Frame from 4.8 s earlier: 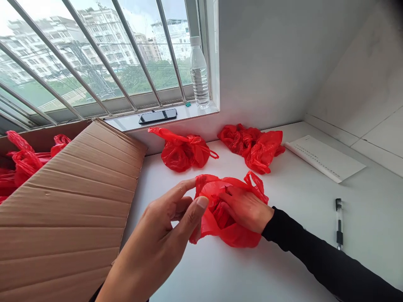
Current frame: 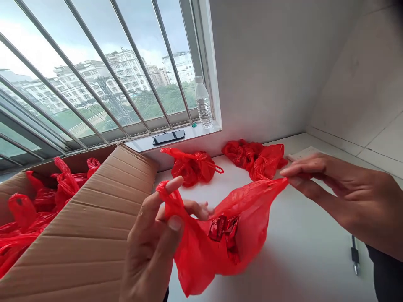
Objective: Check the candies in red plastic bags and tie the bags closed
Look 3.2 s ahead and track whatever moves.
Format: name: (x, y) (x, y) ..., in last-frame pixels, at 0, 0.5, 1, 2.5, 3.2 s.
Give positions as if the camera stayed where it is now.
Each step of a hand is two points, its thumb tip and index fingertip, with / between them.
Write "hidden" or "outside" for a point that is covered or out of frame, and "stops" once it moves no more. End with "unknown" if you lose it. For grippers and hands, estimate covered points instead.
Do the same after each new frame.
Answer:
red plastic bag of candies: (222, 235) (254, 267) (251, 252) (237, 257) (239, 244)
left hand: (171, 213)/(173, 186) (255, 233)/(248, 255) (255, 238)/(237, 211) (237, 243)/(255, 238) (220, 222)/(228, 200)
right hand: (295, 182)/(287, 175) (256, 236)/(238, 231) (261, 220)/(263, 226) (240, 211)/(225, 200) (245, 208)/(245, 212)

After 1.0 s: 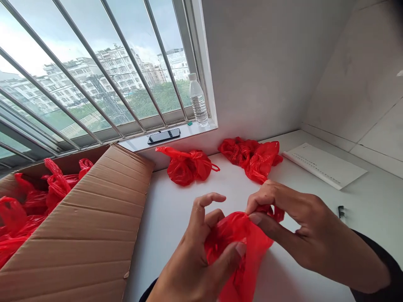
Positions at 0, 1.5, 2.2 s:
red plastic bag of candies: (242, 250) (229, 255) (232, 242)
left hand: (246, 236)/(230, 209) (230, 241)/(247, 236) (213, 221)/(222, 199)
right hand: (252, 218)/(253, 224) (232, 209)/(218, 198) (238, 206)/(239, 210)

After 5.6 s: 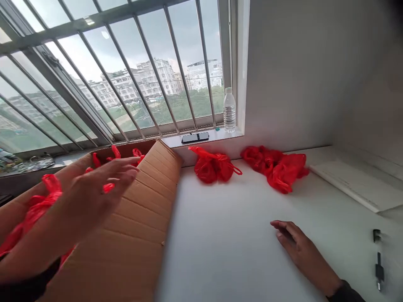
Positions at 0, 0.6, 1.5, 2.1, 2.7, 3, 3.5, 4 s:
red plastic bag of candies: (223, 168) (224, 164) (248, 227) (253, 247) (251, 243) (252, 241) (246, 247) (248, 258)
left hand: (137, 171)/(137, 161) (227, 173)/(225, 169) (240, 227)/(241, 224) (234, 245)/(235, 227) (217, 232)/(214, 224) (221, 232)/(220, 231) (223, 257)/(222, 257) (224, 260)/(226, 268)
right hand: (277, 232)/(271, 226) (278, 228)/(270, 225) (268, 234)/(259, 217) (274, 242)/(267, 225) (281, 228)/(279, 225) (285, 226)/(283, 230) (258, 249)/(247, 246) (260, 265)/(245, 243)

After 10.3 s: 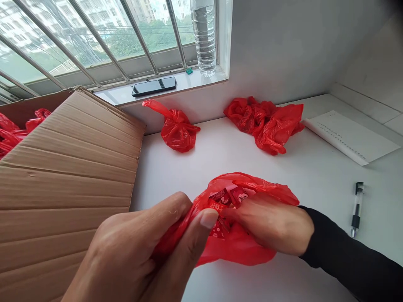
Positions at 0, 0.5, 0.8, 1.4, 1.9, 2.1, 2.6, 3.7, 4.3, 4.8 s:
red plastic bag of candies: hidden hidden hidden (230, 212) (250, 249) (253, 231) (248, 225) (234, 227) (237, 211) (232, 201)

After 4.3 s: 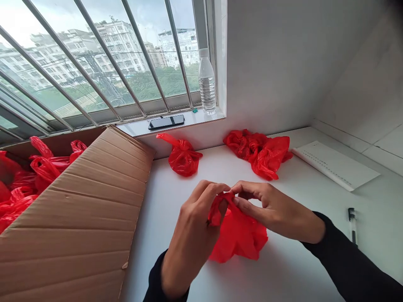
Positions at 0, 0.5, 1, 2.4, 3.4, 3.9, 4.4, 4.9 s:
red plastic bag of candies: (237, 230) (233, 221) (227, 216) (224, 214) (222, 211) (222, 210) stops
left hand: (218, 201)/(234, 194) (210, 198)/(220, 180) (188, 198)/(184, 213) (183, 198)/(171, 217) (180, 199)/(167, 219) (180, 198)/(167, 219) (180, 199)/(166, 220) (180, 197)/(172, 214)
right hand: (233, 200)/(226, 202) (244, 183)/(242, 188) (251, 187)/(245, 196) (254, 184)/(252, 190) (254, 183)/(252, 189) (255, 182)/(253, 188) stops

